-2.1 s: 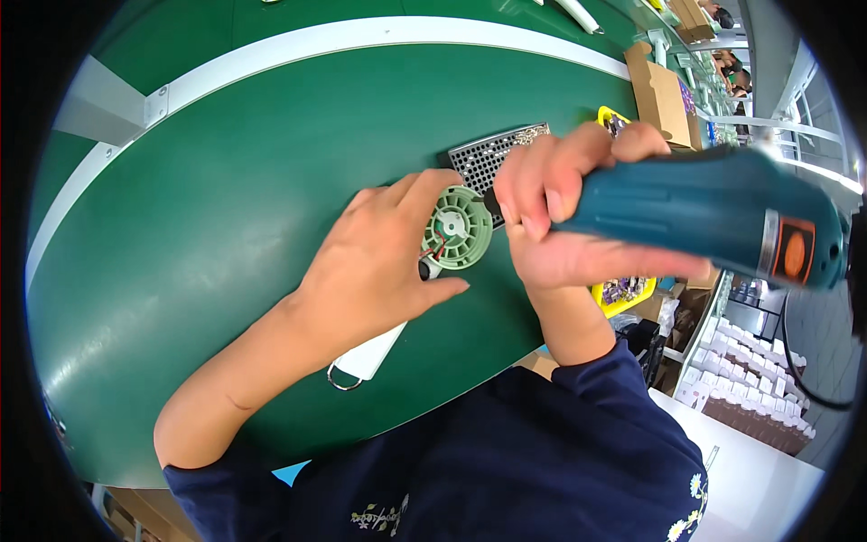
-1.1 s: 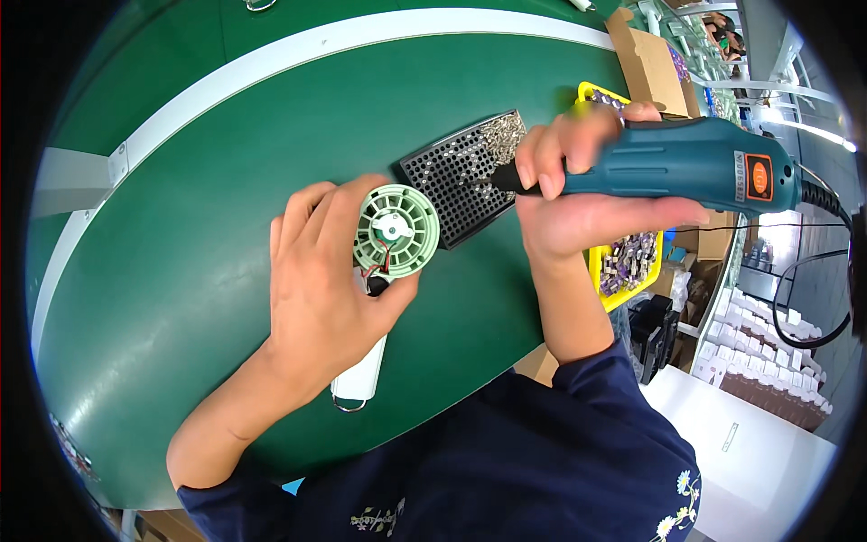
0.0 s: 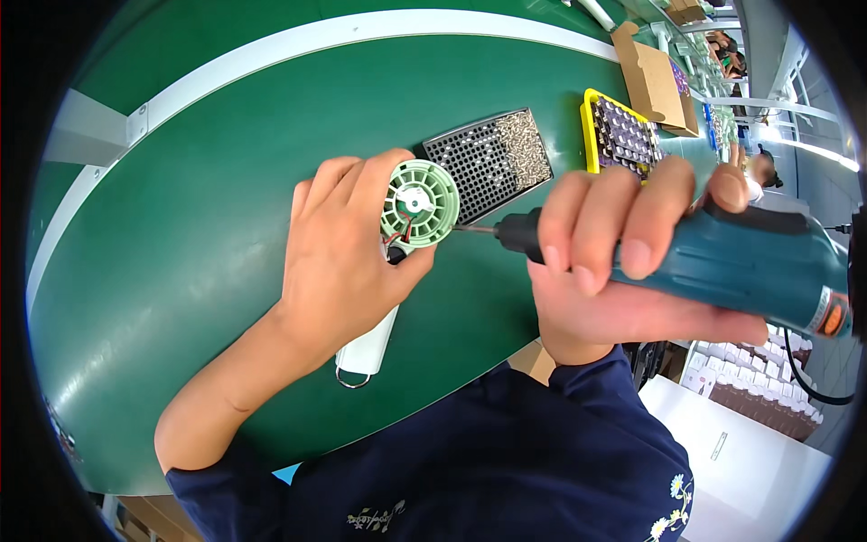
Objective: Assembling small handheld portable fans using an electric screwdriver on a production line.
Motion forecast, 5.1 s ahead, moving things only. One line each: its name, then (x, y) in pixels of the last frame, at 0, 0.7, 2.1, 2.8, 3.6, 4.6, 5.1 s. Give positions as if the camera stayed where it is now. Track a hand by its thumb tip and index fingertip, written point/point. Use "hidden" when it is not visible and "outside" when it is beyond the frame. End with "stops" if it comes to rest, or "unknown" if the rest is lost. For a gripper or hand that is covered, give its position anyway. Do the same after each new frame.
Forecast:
white and mint handheld fan: (393, 266) (400, 269) (388, 267) (386, 268) (378, 283) (335, 176) (308, 168)
teal electric screwdriver: (691, 257) (664, 214) (651, 148) (683, 172) (641, 146) (746, 224) (689, 188)
left hand: (409, 239)/(409, 163) (418, 240)/(414, 163) (407, 240)/(407, 170) (410, 242)/(410, 171) (420, 241)/(417, 185) (332, 283)/(333, 233) (360, 251)/(339, 164)
right hand: (769, 346)/(757, 172) (705, 333)/(597, 152) (697, 218)/(636, 91) (725, 260)/(685, 99) (702, 256)/(515, 61) (770, 286)/(773, 180) (716, 246)/(679, 132)

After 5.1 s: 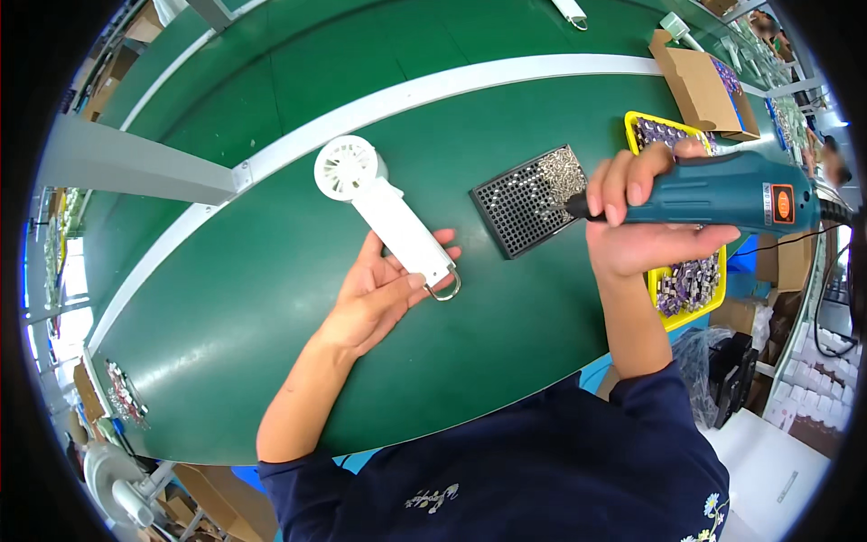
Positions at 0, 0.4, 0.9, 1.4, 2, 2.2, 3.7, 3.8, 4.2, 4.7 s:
white and mint handheld fan: (383, 211) (379, 207) (382, 206) (380, 209) (381, 211) (382, 211) (391, 90) (348, 26) (344, 18) outside
teal electric screwdriver: (704, 195) (688, 196) (658, 156) (647, 170) (656, 272) (644, 252) (683, 275) (666, 226) (646, 191) (582, 161)
left hand: (424, 275)/(410, 207) (433, 298)/(410, 215) (431, 293)/(408, 216) (436, 289)/(410, 213) (441, 284)/(411, 210) (441, 283)/(412, 210) (416, 172)/(402, 138) (374, 87)/(349, 63) (382, 58)/(341, 41) (319, 396)/(285, 377)
right hand: (745, 252)/(683, 139) (732, 263)/(661, 120) (694, 219)/(585, 104) (647, 240)/(524, 125) (686, 384)/(555, 215) (660, 375)/(509, 205) (716, 257)/(688, 288) (719, 282)/(679, 194) (705, 233)/(642, 170) (604, 206)/(615, 189)

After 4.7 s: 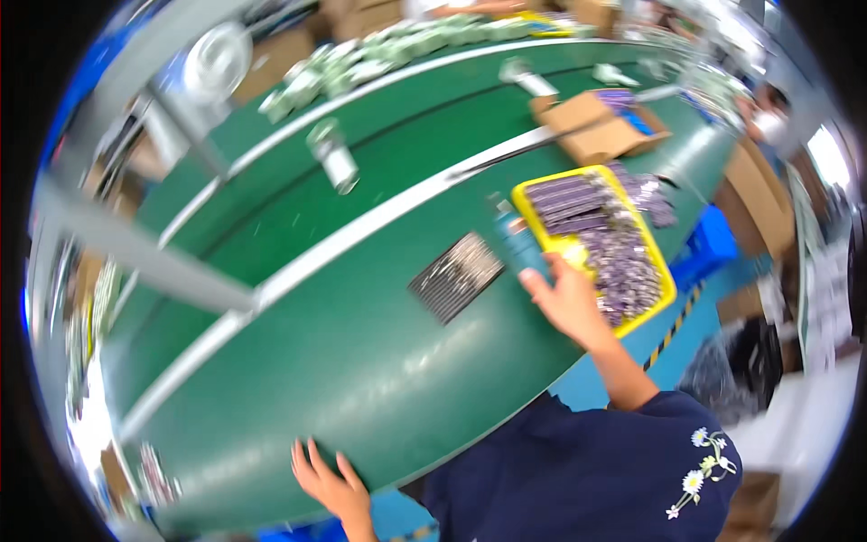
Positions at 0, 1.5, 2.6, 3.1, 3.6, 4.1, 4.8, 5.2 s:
teal electric screwdriver: (522, 247) (461, 297) hidden hidden hidden hidden hidden hidden
left hand: (337, 462)/(309, 447) (410, 475)/(399, 458) unknown
right hand: (523, 276)/(538, 260) (612, 485)/(605, 496) (455, 535)/(466, 529) outside outside outside outside outside

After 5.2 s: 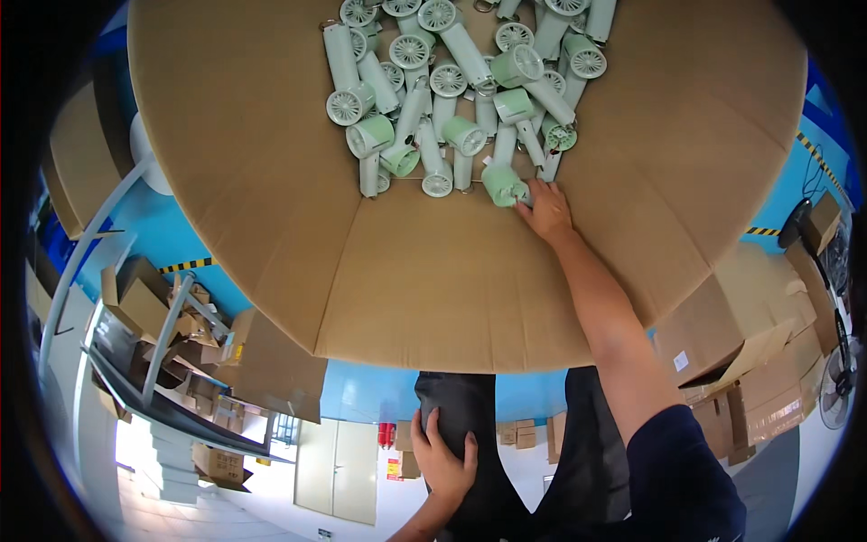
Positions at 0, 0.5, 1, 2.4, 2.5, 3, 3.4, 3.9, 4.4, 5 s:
bunch of mint handheld fans: (436, 160) (421, 141) (412, 144) (469, 163) (466, 160) (476, 151) (500, 206) (723, 492) hidden hidden
left hand: (465, 437)/(435, 412) (416, 194)/(362, 179) (397, 165)/(358, 147) (466, 180)/(450, 159) (462, 177)/(444, 155) (461, 168)/(445, 142) (483, 256)/(463, 199) outside/(741, 514) unknown
right hand: (517, 202)/(525, 183) (449, 150)/(463, 131) (409, 139)/(431, 134) (470, 172)/(475, 162) (469, 171)/(475, 159) (469, 161)/(474, 150) (500, 248)/(507, 214) outside/(738, 490) unknown

